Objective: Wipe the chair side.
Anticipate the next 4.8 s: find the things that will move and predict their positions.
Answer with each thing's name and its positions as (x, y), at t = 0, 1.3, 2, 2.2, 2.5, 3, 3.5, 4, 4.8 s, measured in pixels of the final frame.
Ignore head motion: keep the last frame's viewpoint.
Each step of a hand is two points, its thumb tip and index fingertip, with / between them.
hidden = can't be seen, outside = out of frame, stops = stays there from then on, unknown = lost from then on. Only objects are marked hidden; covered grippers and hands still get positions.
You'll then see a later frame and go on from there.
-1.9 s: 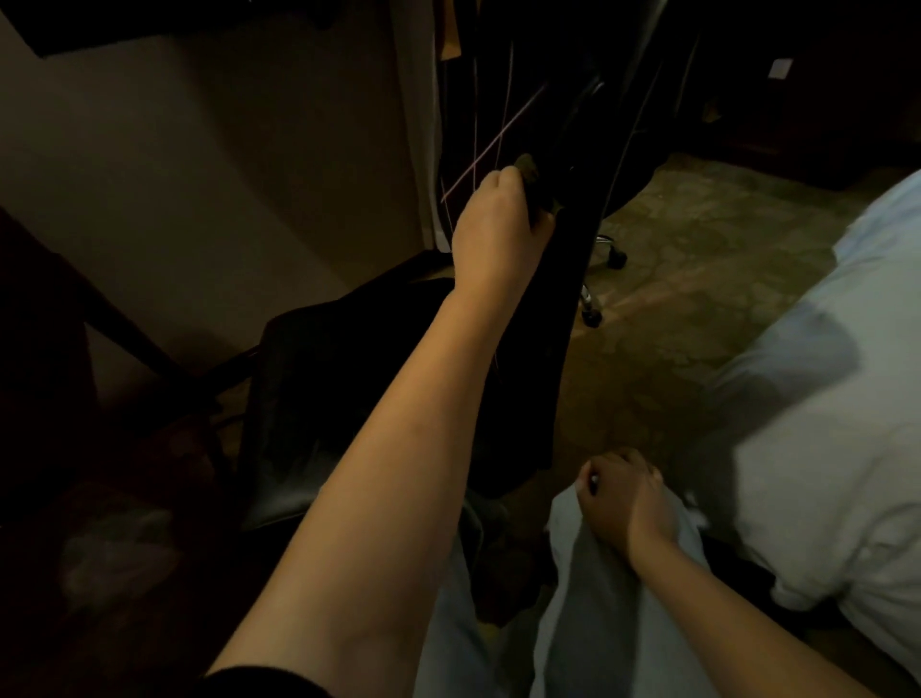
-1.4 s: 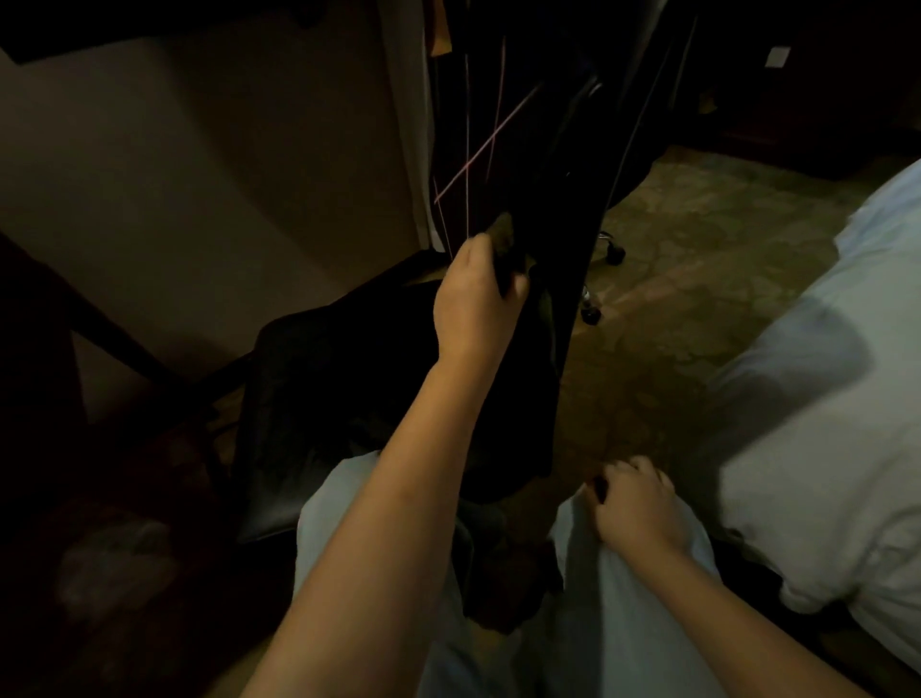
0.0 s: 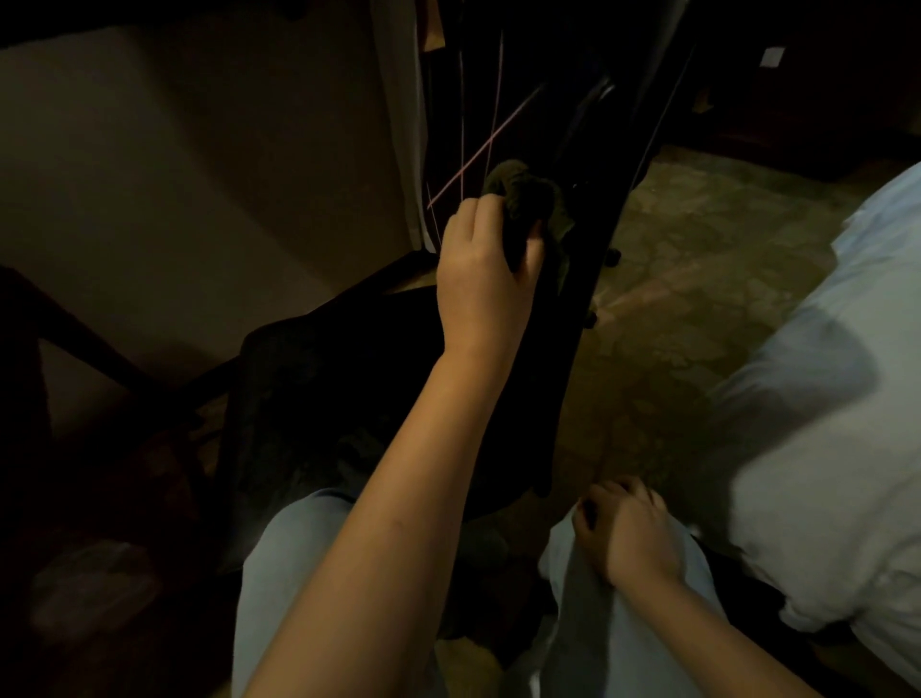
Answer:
dark green cloth: (527, 210) (503, 269) (488, 419) (479, 384) (478, 336) (479, 380) (486, 400) (493, 406) (522, 432)
left hand: (529, 230)/(510, 219) (509, 293)/(490, 264) (494, 427)/(489, 425) (485, 384)/(481, 392) (487, 339)/(477, 338) (488, 384)/(482, 379) (496, 404)/(491, 403) (501, 406)/(491, 398) (530, 423)/(520, 415)
right hand: (574, 501)/(578, 488) (575, 505)/(581, 486) (575, 500)/(572, 501) (574, 499)/(570, 496) (570, 502)/(570, 495) (569, 503)/(570, 505) stops

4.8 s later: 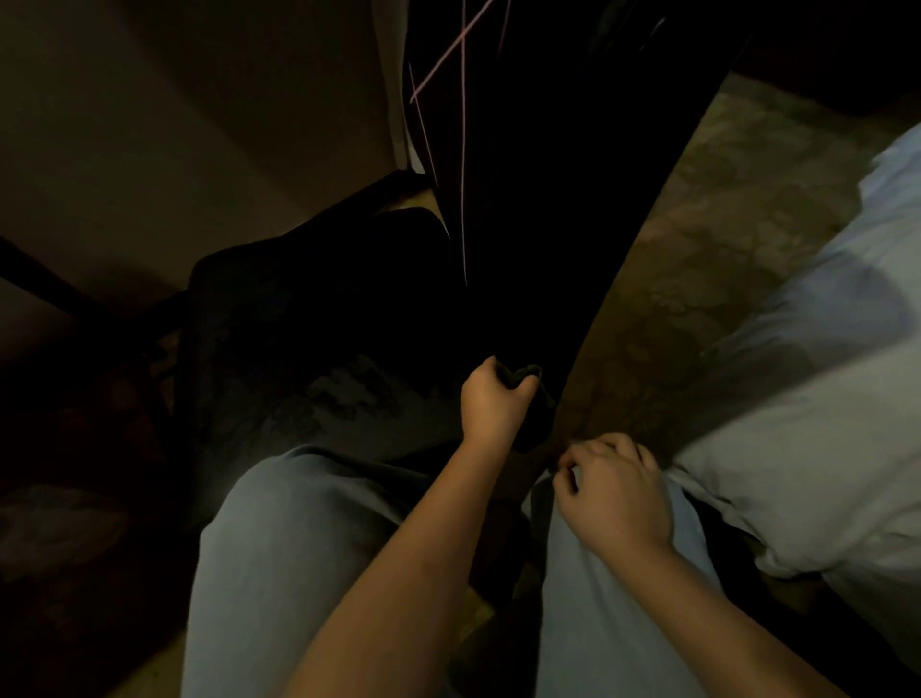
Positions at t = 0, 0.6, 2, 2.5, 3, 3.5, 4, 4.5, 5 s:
dark green cloth: (521, 383) (475, 295) (507, 389) (513, 413) (518, 403) (527, 424) (525, 421) (566, 318) (612, 82)
left hand: (530, 374)/(519, 364) (487, 304)/(475, 304) (528, 396)/(534, 408) (532, 430)/(531, 418) (535, 414)/(530, 401) (539, 434)/(540, 431) (534, 425)/(527, 412) (560, 312)/(554, 278) (614, 81)/(612, 23)
right hand: (560, 466)/(562, 465) (552, 471)/(554, 460) (564, 464)/(560, 452) (553, 463)/(554, 462) (581, 465)/(577, 469) (591, 462)/(590, 464) (589, 459)/(587, 462) (590, 469)/(597, 448) (654, 335)/(647, 321)

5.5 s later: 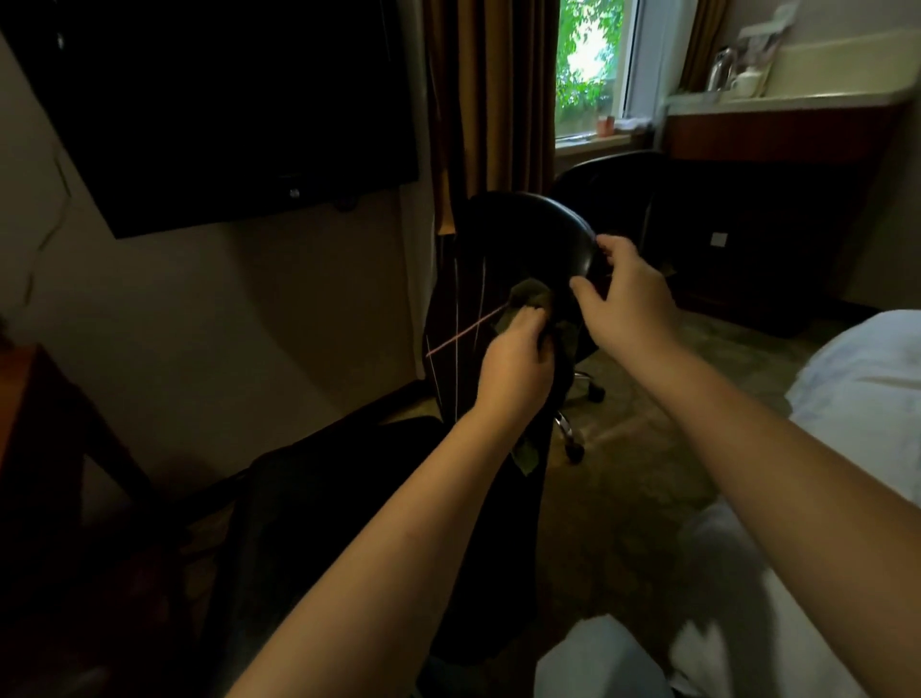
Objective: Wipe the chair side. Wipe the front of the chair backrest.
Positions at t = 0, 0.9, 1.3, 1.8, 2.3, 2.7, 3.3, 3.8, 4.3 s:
dark green cloth: (532, 308) (441, 379) (408, 298) (309, 232) (270, 250) (271, 246) (272, 247) (287, 251) (354, 231)
black office chair with pink lines: (468, 406) (458, 418) (434, 373) (350, 329) (321, 332) (312, 332) (312, 318) (300, 305) (300, 305)
left hand: (547, 336)/(556, 317) (436, 380)/(448, 371) (404, 307)/(417, 297) (302, 214)/(309, 212) (277, 220)/(277, 219) (270, 218)/(267, 220) (259, 215)/(257, 230) (281, 232)/(281, 248) (289, 226)/(291, 230)
right hand: (575, 272)/(601, 232) (587, 261)/(603, 225) (557, 236)/(559, 201) (443, 200)/(443, 190) (399, 203)/(403, 192) (401, 198)/(404, 185) (394, 204)/(399, 191) (296, 226)/(301, 199) (351, 228)/(351, 209)

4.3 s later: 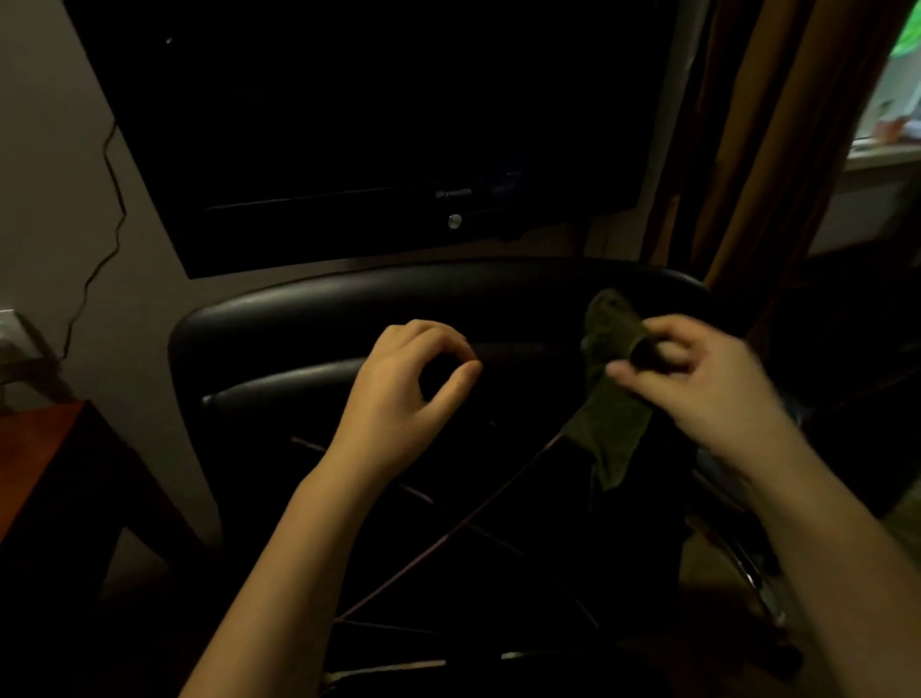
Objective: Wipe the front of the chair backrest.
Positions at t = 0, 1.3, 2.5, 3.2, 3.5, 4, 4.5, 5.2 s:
dark green cloth: (616, 386) (397, 383) (264, 448) (355, 380) (276, 455) (598, 387) (405, 442) (589, 487)
black office chair with pink lines: (460, 518) (460, 518) (440, 508) (426, 512) (445, 505) (464, 509) (452, 507) (446, 505)
left hand: (476, 363)/(472, 359) (271, 437)/(256, 391) (128, 499)/(113, 446) (170, 502)/(160, 451) (139, 513)/(120, 462) (312, 421)/(302, 375) (280, 432)/(274, 379) (418, 398)/(408, 352)
right hand: (604, 371)/(620, 333) (352, 400)/(338, 349) (244, 505)/(202, 457) (328, 412)/(313, 353) (245, 512)/(215, 457) (590, 415)/(591, 367) (357, 481)/(339, 421) (585, 512)/(573, 471)

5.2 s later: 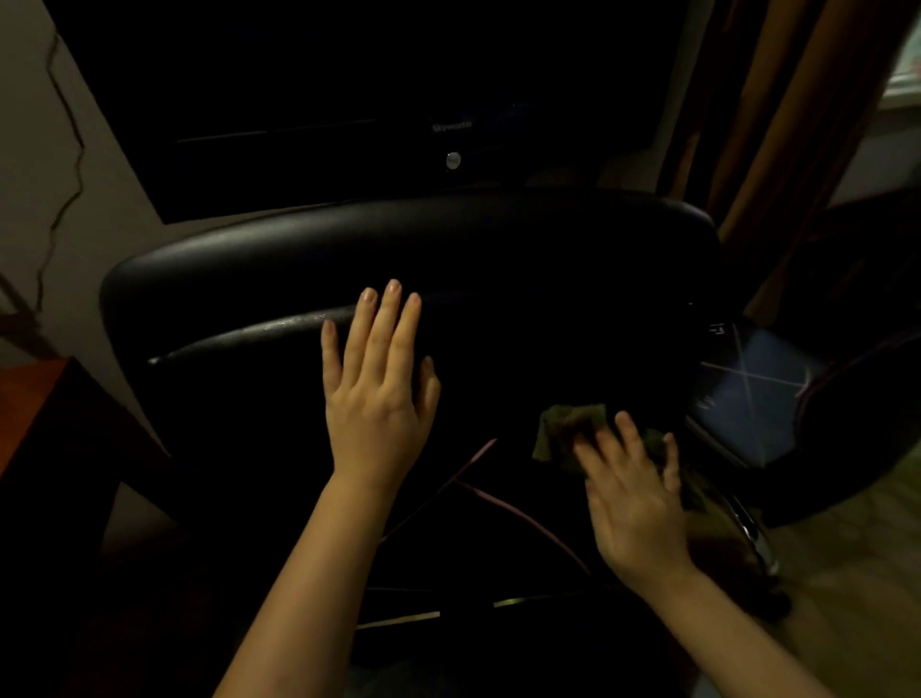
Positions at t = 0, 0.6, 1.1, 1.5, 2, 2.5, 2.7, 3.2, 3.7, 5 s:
dark green cloth: (597, 442) (554, 314) (616, 420) (651, 266) (662, 389) (641, 397) (653, 342) (610, 384) (355, 436) (724, 482)
black office chair with pink lines: (446, 461) (446, 458) (446, 458) (446, 458) (446, 458) (446, 458) (446, 458) (464, 454) (491, 447) (543, 455)
left hand: (414, 348)/(402, 297) (408, 356)/(398, 300) (404, 358)/(398, 301) (403, 357)/(398, 302) (418, 356)/(414, 299) (396, 365)/(392, 304) (406, 365)/(400, 306) (313, 414)/(280, 363) (243, 475)/(232, 424) (428, 435)/(414, 384)
right hand: (592, 467)/(580, 425) (550, 341)/(525, 285) (633, 443)/(618, 387) (681, 299)/(672, 238) (657, 421)/(671, 368) (640, 415)/(637, 381) (672, 367)/(655, 324) (582, 413)/(604, 355) (290, 485)/(282, 420) (666, 501)/(713, 440)

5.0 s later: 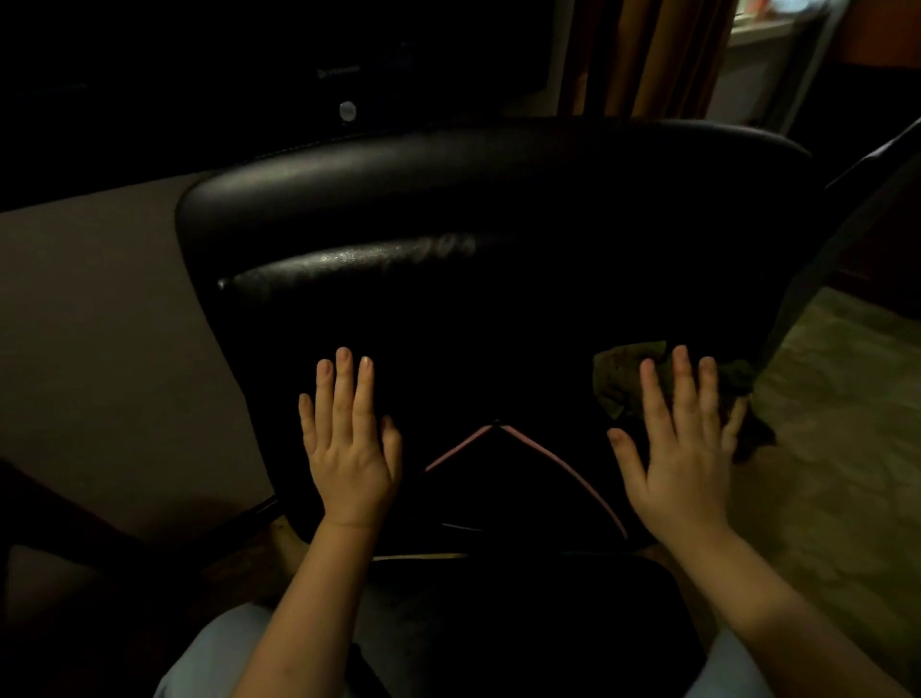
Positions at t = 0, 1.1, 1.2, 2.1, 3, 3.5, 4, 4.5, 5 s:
dark green cloth: (666, 389) (262, 507) (309, 483) (608, 416) (271, 502) (390, 485) (582, 442) (503, 457) (256, 534)
black office chair with pink lines: (497, 403) (372, 443) (377, 443) (451, 411) (456, 428) (431, 420) (400, 430) (394, 424) (443, 413)
left hand: (380, 406)/(356, 355) (132, 616)/(62, 575) (161, 593)/(98, 552) (350, 443)/(319, 394) (138, 608)/(98, 560) (232, 577)/(181, 532) (410, 474)/(374, 428) (310, 549)/(265, 507) (137, 658)/(82, 622)
right hand: (619, 417)/(652, 354) (226, 598)/(167, 545) (277, 563)/(229, 511) (576, 452)/(588, 388) (236, 578)/(196, 513) (361, 544)/(326, 499) (571, 471)/(563, 426) (467, 512)/(449, 460) (211, 625)/(159, 572)

